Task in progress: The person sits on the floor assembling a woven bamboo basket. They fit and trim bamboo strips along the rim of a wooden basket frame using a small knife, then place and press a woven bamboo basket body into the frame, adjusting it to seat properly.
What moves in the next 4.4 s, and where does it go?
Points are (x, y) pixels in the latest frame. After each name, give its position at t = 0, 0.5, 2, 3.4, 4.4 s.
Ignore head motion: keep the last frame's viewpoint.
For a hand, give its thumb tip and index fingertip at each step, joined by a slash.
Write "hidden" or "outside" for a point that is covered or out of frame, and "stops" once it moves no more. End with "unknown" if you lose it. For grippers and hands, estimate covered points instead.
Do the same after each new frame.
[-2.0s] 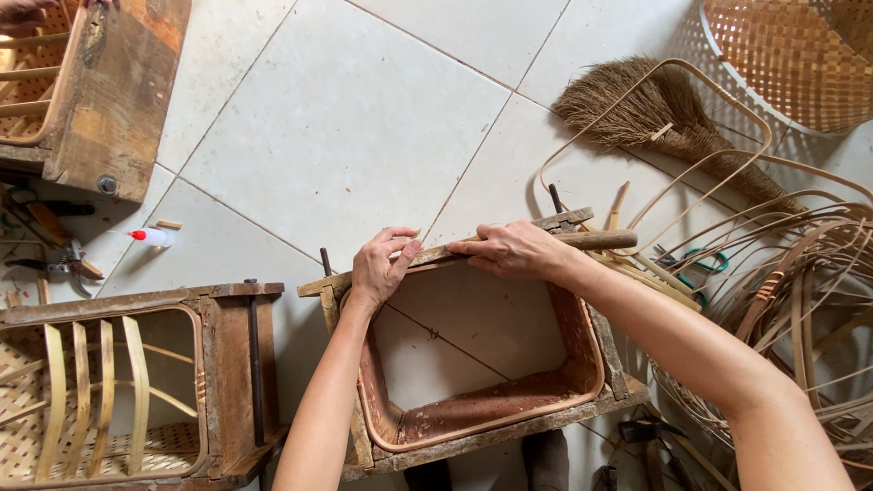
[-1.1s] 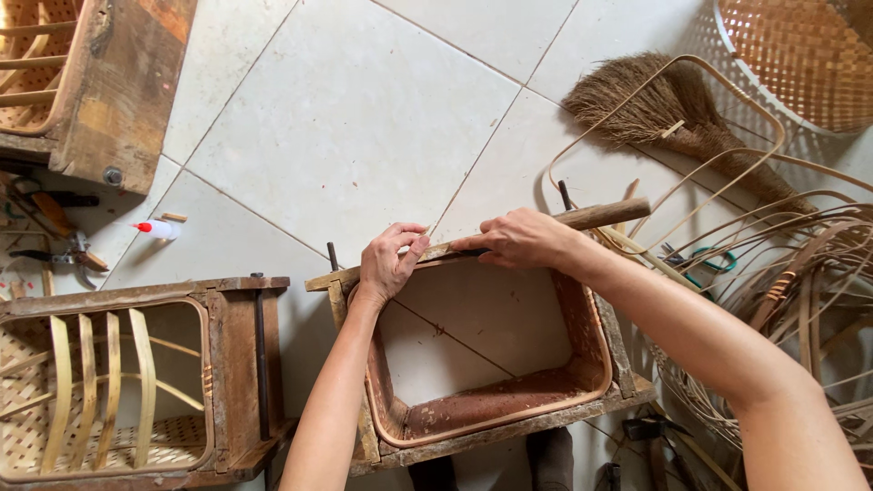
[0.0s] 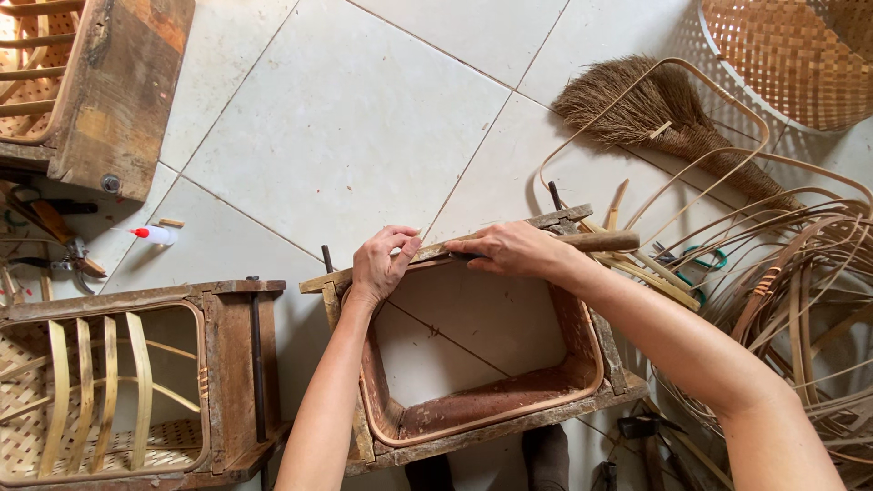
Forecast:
small knife with long wooden handle: (546, 245) (538, 266) (523, 254) (559, 257) (552, 275)
small pale translucent scrap: hidden hidden hidden (452, 224) (499, 245)
left hand: (419, 236)/(417, 245) (424, 237)/(419, 249) (443, 249)/(443, 234) (463, 214)/(458, 218) (490, 240)/(485, 233)
right hand: (470, 267)/(443, 242) (462, 271)/(444, 246) (461, 235)/(451, 218) (516, 232)/(512, 222) (508, 238)/(508, 235)

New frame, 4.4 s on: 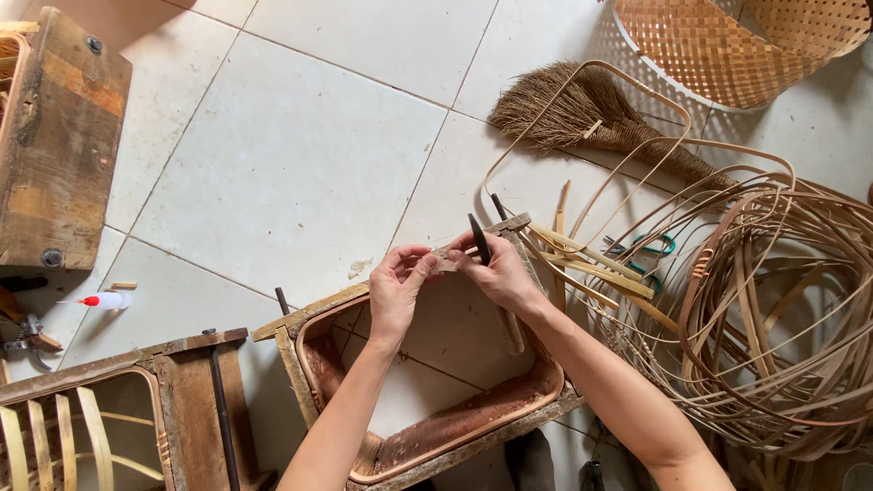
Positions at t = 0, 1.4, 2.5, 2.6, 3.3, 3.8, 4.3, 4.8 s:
small knife with long wooden handle: (496, 284) (505, 295) (506, 302) (507, 305) (509, 302) (483, 302) (473, 309) (473, 307)
small pale translucent scrap: (445, 261) (432, 280) (450, 300) (452, 303) (455, 284) (262, 193) stops
left hand: (432, 258)/(428, 251) (430, 295)/(425, 278) (446, 308)/(449, 298) (441, 310)/(445, 301) (434, 291)/(438, 276) (404, 270)/(400, 264) (408, 275)/(400, 275) (409, 275)/(400, 273)
right hand: (449, 254)/(450, 250) (464, 313)/(437, 299) (454, 308)/(452, 294) (457, 315)/(450, 300) (463, 288)/(461, 276) (443, 294)/(435, 253) (429, 297)/(425, 254) (429, 294)/(424, 255)

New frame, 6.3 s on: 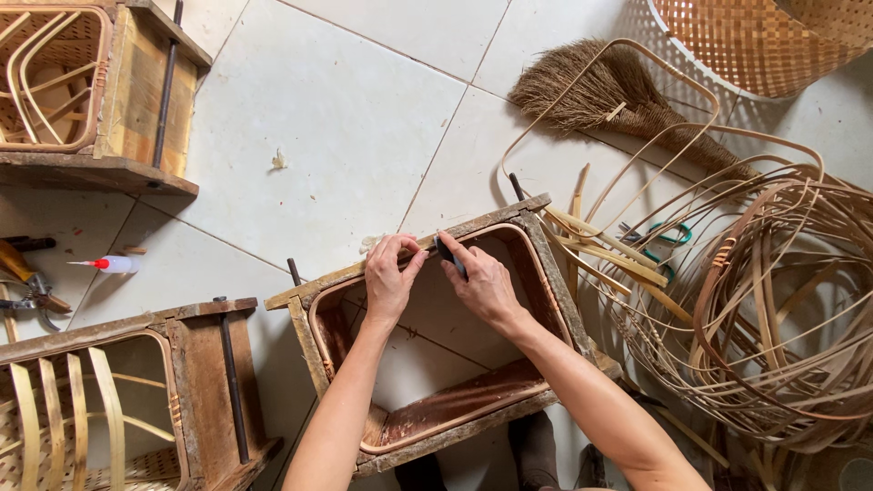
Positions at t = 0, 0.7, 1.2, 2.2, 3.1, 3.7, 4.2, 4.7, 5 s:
small knife with long wooden handle: (484, 289) (543, 234) (519, 282) (511, 284) (506, 280) (506, 284) (500, 287) (515, 279) (524, 284)
left hand: (425, 252)/(413, 252) (425, 257)/(430, 244) (431, 266)/(428, 253) stops
right hand: (445, 265)/(442, 231) (508, 204)/(518, 168) (461, 267)/(452, 226) (456, 266)/(449, 229) (457, 266)/(454, 227) (457, 265)/(461, 221) (456, 265)/(454, 230) (467, 260)/(470, 215) (463, 269)/(462, 222)

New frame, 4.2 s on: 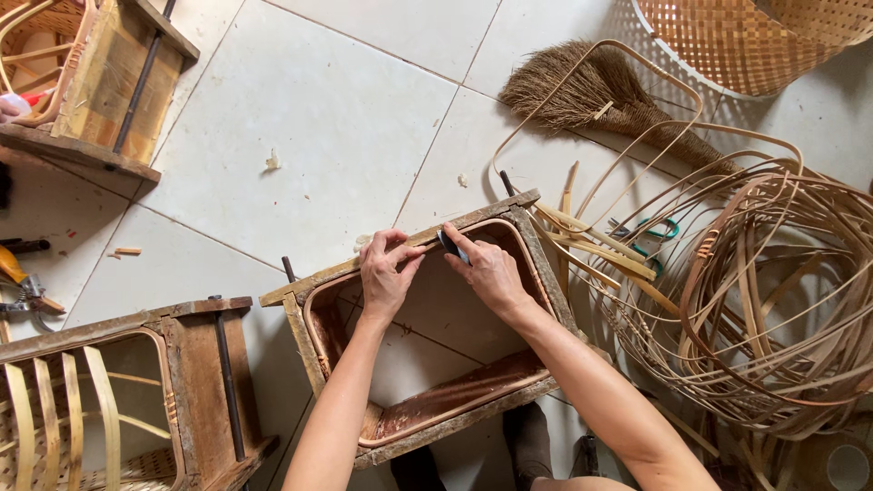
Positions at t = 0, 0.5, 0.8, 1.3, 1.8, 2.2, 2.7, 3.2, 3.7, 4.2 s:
small knife with long wooden handle: (491, 280) (505, 271) (514, 276) (518, 273) (494, 278) (505, 273) (517, 270) (508, 268) (518, 263) (513, 257)
right hand: (448, 259)/(446, 225) (458, 253)/(461, 210) (455, 262)/(453, 216) (454, 257)/(450, 218) (451, 255)/(447, 222) (458, 253)/(460, 209) (456, 255)/(453, 216) (457, 248)/(458, 210) (459, 253)/(456, 212) (465, 230)/(462, 206)

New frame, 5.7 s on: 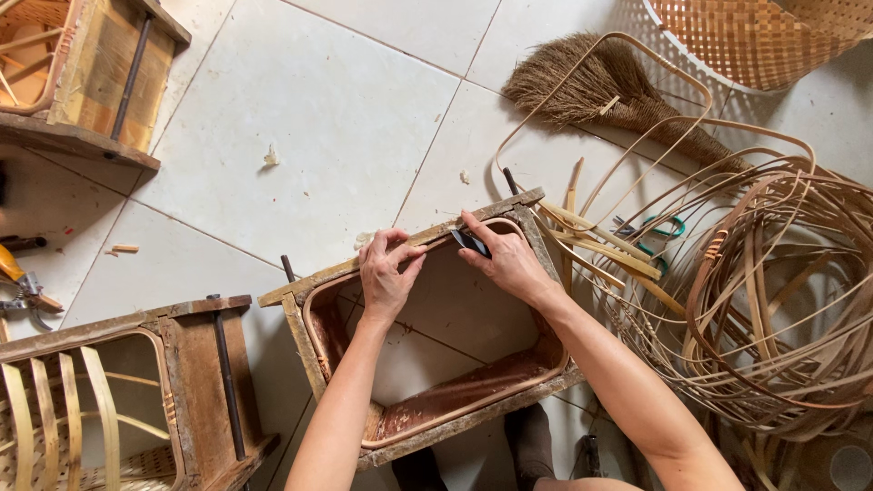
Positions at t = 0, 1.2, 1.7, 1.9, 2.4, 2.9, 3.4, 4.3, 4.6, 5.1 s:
small knife with long wooden handle: (516, 267) (613, 305) (616, 455) (619, 438) (512, 313) (422, 266) (420, 277) (415, 294) (418, 281) (421, 275)
left hand: (425, 255)/(422, 246) (449, 229)/(439, 207) (345, 218)/(343, 202) (313, 269)/(315, 258) (314, 294)/(308, 279) (314, 297)/(313, 281) stops
right hand: (461, 252)/(463, 207) (599, 241)/(579, 231) (594, 424)/(606, 399) (592, 419)/(609, 385) (473, 304)/(457, 266) (355, 283)/(334, 254) (354, 284)/(335, 256) (348, 276)/(335, 250) (347, 276)/(335, 243) (350, 282)/(332, 254)

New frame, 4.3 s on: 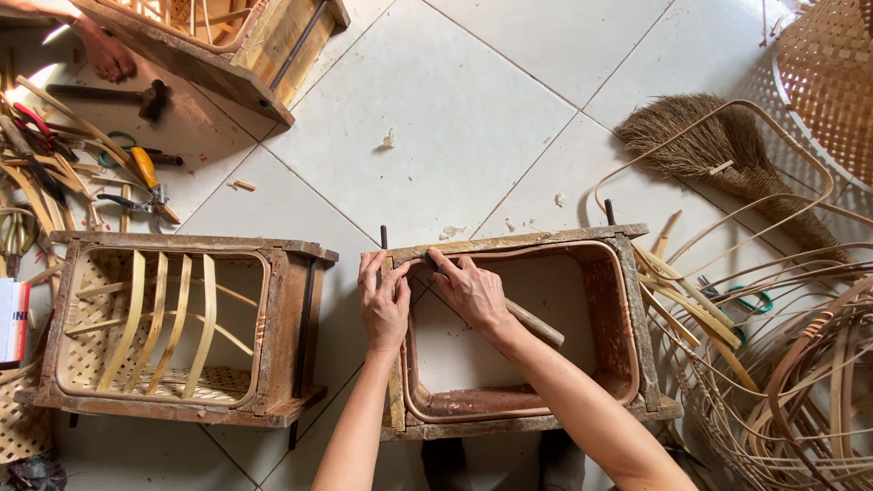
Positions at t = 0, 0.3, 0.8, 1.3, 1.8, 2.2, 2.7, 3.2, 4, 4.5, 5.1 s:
small knife with long wooden handle: (496, 300) (505, 289) (506, 284) (497, 297) (473, 300) (497, 294) (494, 295) (491, 297) (478, 258) (478, 257) (559, 240)
right hand: (439, 267)/(434, 239) (442, 265)/(438, 233) (439, 273)/(429, 243) (435, 274)/(428, 242) (431, 268)/(433, 243) (435, 276)/(431, 239) (432, 274)/(426, 240) (430, 274)/(426, 241) (418, 252)/(425, 228) (452, 222)/(461, 228) (535, 191)/(536, 196)

